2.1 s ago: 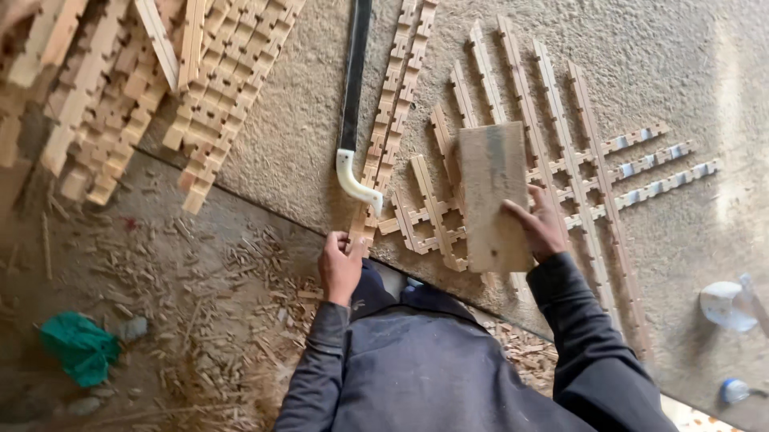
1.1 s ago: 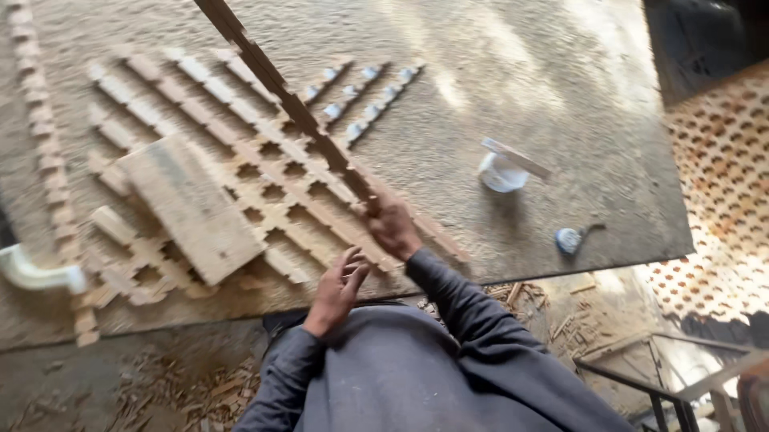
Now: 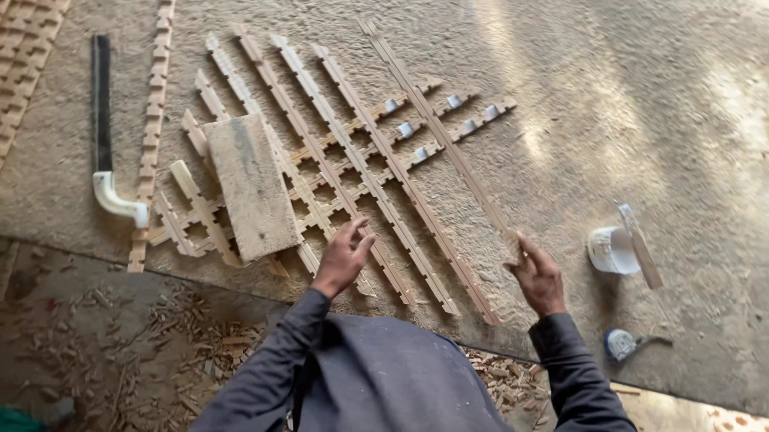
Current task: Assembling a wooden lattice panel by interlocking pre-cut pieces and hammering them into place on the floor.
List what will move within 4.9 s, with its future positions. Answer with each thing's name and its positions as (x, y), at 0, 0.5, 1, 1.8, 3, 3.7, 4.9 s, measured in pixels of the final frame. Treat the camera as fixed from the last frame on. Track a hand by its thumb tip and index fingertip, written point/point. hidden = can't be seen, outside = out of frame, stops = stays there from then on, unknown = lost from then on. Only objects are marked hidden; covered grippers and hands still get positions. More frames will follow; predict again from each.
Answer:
flat rectangular wooden block: (252, 187) (252, 187) (252, 187) (252, 187) (322, 174) (437, 150) (440, 171)
long notched wooden strip: (447, 146) (443, 166) (438, 169) (430, 165) (438, 187) stops
left hand: (376, 239)/(370, 220) (394, 156)/(381, 130) (401, 151)/(401, 116) (401, 156)/(407, 124) (352, 193)/(281, 169) (404, 194)/(384, 162) (404, 195)/(382, 162)
right hand: (505, 267)/(520, 236) (506, 266)/(507, 246) (500, 269)/(496, 250) (431, 178)/(431, 158) (409, 246)/(432, 195) (439, 171)/(432, 131) (444, 186)/(438, 148)

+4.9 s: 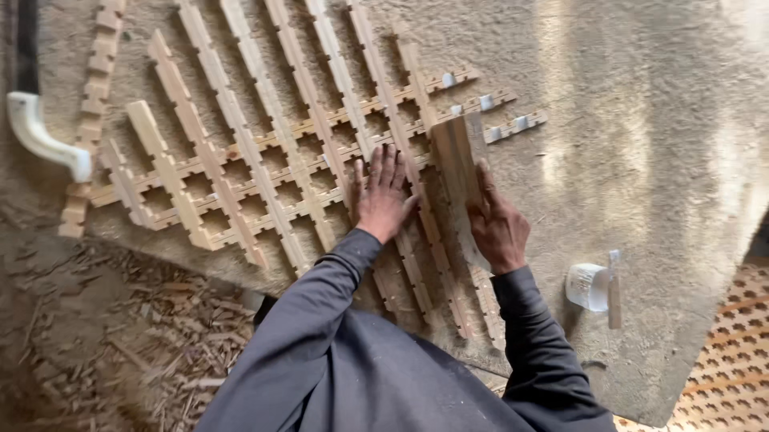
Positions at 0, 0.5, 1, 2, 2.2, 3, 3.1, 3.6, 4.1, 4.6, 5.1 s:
flat rectangular wooden block: (465, 186) (461, 208) (372, 220) (375, 222) (375, 222) (375, 222) (375, 222) (375, 222) (375, 222) (375, 231) (502, 186)
long notched wooden strip: (94, 102) (94, 102) (100, 45) (364, 121) (583, 159) (510, 223) (507, 222) (502, 213) (501, 219) stops
left hand: (416, 199)/(401, 158) (414, 194)/(395, 152) (94, 186)/(35, 186) (395, 289)/(392, 271) (469, 326)/(477, 320) (461, 208)/(464, 186) (461, 191)/(464, 165) (464, 159)/(468, 124) (409, 226)/(462, 175) (341, 249)/(416, 243) (421, 210)/(401, 151)
right hand: (470, 209)/(478, 169) (467, 228)/(488, 186) (385, 219)/(403, 204) (460, 254)/(476, 231) (490, 219)/(567, 186) (511, 265)/(517, 247) (510, 263)/(516, 245) (506, 258)/(508, 239) (516, 288)/(536, 267) (442, 291)/(465, 240) (506, 210)/(533, 173)

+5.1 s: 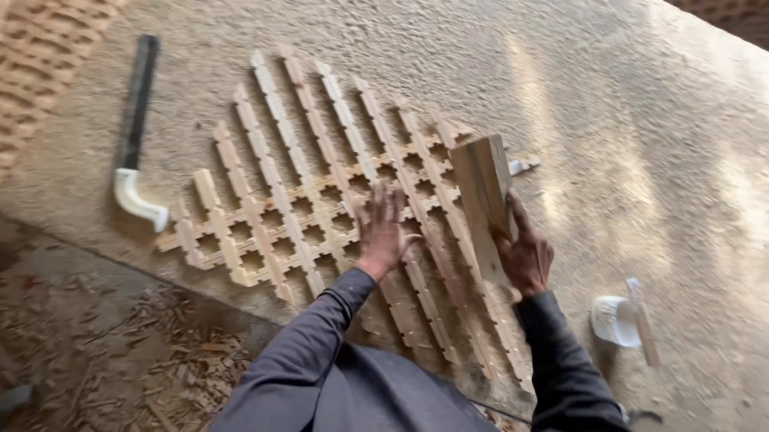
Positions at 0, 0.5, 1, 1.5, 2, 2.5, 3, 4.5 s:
flat rectangular wooden block: (485, 206) (472, 159) (473, 166) (494, 194) (496, 190) (509, 208) (480, 179) (300, 232)
left hand: (424, 239)/(401, 188) (413, 235)/(385, 196) (412, 233)/(384, 198) (413, 236)/(384, 199) (412, 236)/(384, 199) (411, 236)/(382, 198) (411, 236)/(383, 198) (162, 343)/(129, 334)
right hand: (494, 229)/(512, 195) (483, 179)/(489, 142) (489, 181)/(493, 147) (504, 220)/(512, 186) (504, 218)/(511, 186) (512, 238)/(522, 214) (485, 208)/(493, 182) (302, 231)/(326, 200)

